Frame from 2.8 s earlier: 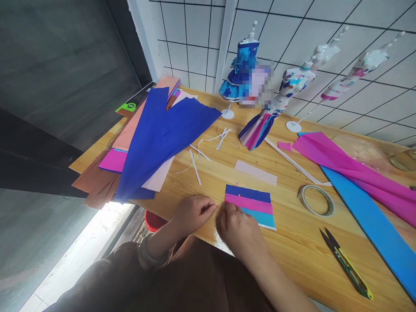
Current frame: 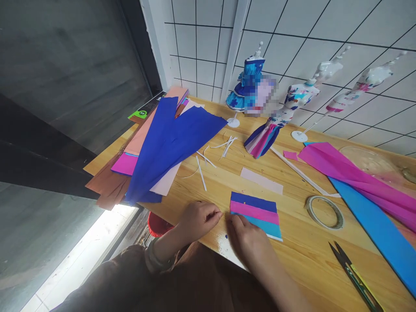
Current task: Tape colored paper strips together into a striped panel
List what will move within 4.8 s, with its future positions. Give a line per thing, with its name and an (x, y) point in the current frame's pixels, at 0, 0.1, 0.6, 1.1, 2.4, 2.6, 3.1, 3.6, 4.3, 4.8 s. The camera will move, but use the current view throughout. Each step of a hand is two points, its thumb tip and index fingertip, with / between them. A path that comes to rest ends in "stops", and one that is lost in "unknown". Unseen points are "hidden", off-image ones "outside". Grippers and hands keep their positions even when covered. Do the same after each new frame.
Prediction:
white tape backing strip: (274, 237) (274, 237) (274, 237) hidden hidden hidden hidden hidden (244, 229) (243, 228)
right hand: (232, 224)/(230, 223) (233, 225)/(232, 226) (239, 224)/(233, 229) (243, 225)/(235, 221) (241, 226)/(235, 227) (242, 227)/(238, 228) (242, 225)/(235, 227) (240, 225)/(234, 227) (259, 237)/(252, 236) (241, 231)/(251, 234)

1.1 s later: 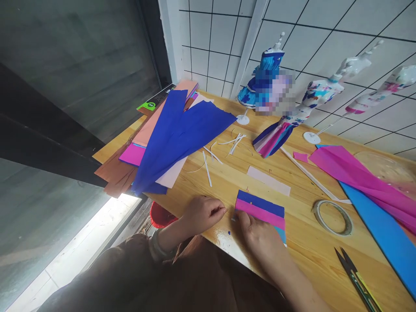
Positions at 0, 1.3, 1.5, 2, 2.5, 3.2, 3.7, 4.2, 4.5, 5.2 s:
white tape backing strip: hidden hidden hidden hidden hidden (247, 227) (247, 225) (263, 233) (259, 234) (265, 229)
left hand: (225, 210)/(222, 216) (225, 210)/(222, 215) (225, 210)/(222, 215) (225, 210)/(222, 215) (224, 210)/(222, 215) (225, 210)/(222, 215) (225, 209)/(222, 215) (225, 209)/(222, 215) (227, 212)/(226, 213) (251, 224)/(254, 227)
right hand: (246, 223)/(239, 218) (244, 223)/(238, 224) (245, 225)/(241, 225) (245, 223)/(238, 223) (244, 222)/(237, 224) (262, 236)/(256, 234) (245, 228)/(255, 232) (274, 234)/(275, 241) (268, 241)/(268, 244) (277, 262)/(272, 256)

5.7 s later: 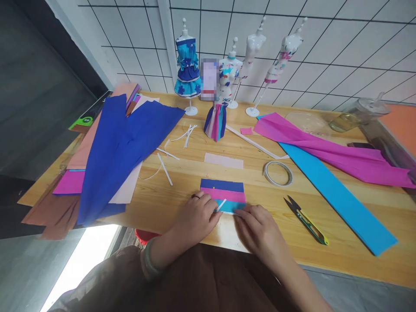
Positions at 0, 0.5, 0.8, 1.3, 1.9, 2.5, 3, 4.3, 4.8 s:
white tape backing strip: (223, 206) (222, 213) (221, 214) (216, 214) (213, 226) (221, 228) (252, 233) (194, 253) hidden
left hand: (220, 214)/(215, 213) (214, 214)/(213, 218) (214, 215)/(213, 218) (214, 217)/(213, 222) (221, 207)/(229, 205) (221, 207)/(226, 204) (220, 205)/(225, 204) (186, 250)/(189, 258) unknown
right hand: (240, 220)/(235, 213) (231, 214)/(230, 213) (230, 211)/(232, 213) (220, 218)/(216, 215) (223, 221)/(218, 219) (230, 230)/(222, 225) (258, 237)/(252, 229) (226, 248)/(214, 239) (251, 228)/(243, 219)

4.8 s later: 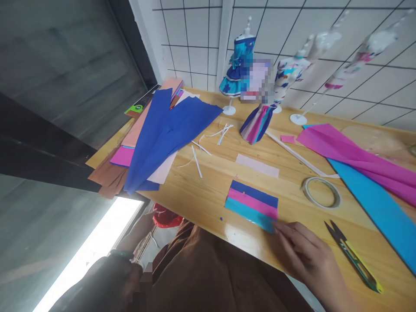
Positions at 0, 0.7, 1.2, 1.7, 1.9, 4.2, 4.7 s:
bunch of white tape backing scraps: (223, 133) (223, 133) (230, 126) (210, 120) (202, 139) hidden hidden
right hand: (281, 239)/(273, 228) (287, 220)/(283, 213) (299, 233)/(294, 224) (301, 237)/(295, 224) (294, 236)/(287, 224) unknown

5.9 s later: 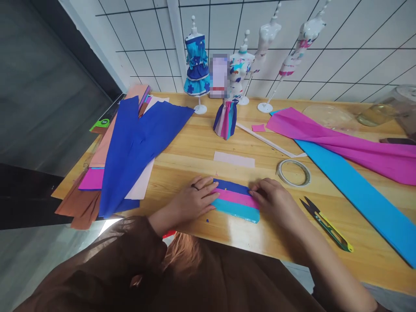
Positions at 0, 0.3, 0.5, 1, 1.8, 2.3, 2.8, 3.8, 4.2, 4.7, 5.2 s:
blue, pink and teal striped paper panel: (235, 199) (235, 201) (235, 202) (235, 201) (234, 200) (235, 200) (237, 203) (233, 209) (229, 209) (233, 183) (230, 180)
left hand: (215, 207)/(221, 195) (223, 196)/(225, 173) (224, 193)/(225, 187) (225, 194)/(229, 186) (228, 194)/(226, 191) (223, 195)/(229, 184) (220, 204)/(237, 185) (213, 211)/(231, 202) (209, 212)/(227, 206) (214, 193)/(220, 185) (212, 179)/(216, 158)
right hand: (253, 191)/(253, 194) (254, 193)/(253, 195) (255, 197)/(254, 197) (255, 204)/(250, 197) (250, 207)/(247, 195) (254, 208)/(255, 195) (257, 210)/(260, 200) (252, 218)/(251, 203) (249, 217)/(249, 202) (253, 184)/(257, 182) (248, 180)/(251, 169)

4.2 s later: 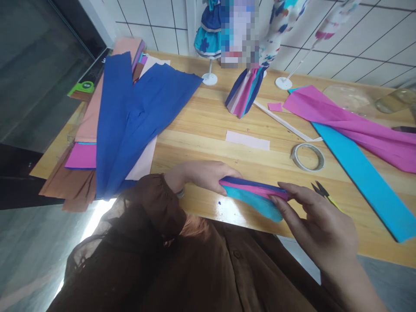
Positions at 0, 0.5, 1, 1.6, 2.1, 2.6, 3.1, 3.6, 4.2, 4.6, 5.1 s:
blue, pink and teal striped paper panel: (254, 193) (254, 165) (248, 162) (249, 161) (249, 161) (249, 161) (250, 162) (250, 162) (250, 164) (251, 166) (248, 161)
pale pink paper strip: (248, 140) (248, 140) (248, 140) (245, 139) (261, 139) (265, 200) (251, 205) (250, 202) stops
left hand: (225, 195)/(244, 189) (231, 176)/(236, 167) (226, 161)/(230, 138) (235, 169)/(238, 158) (239, 155)/(241, 125) (247, 192)/(245, 197) (234, 195)/(232, 198) stops
right hand: (276, 201)/(277, 186) (274, 167)/(276, 165) (264, 162)/(266, 152) (268, 142)/(268, 143) (285, 156)/(282, 154) (289, 209)/(287, 198) (280, 168)/(276, 161) (280, 172)/(275, 163) (280, 176)/(279, 166) (281, 174)/(278, 165) (284, 170)/(283, 162)

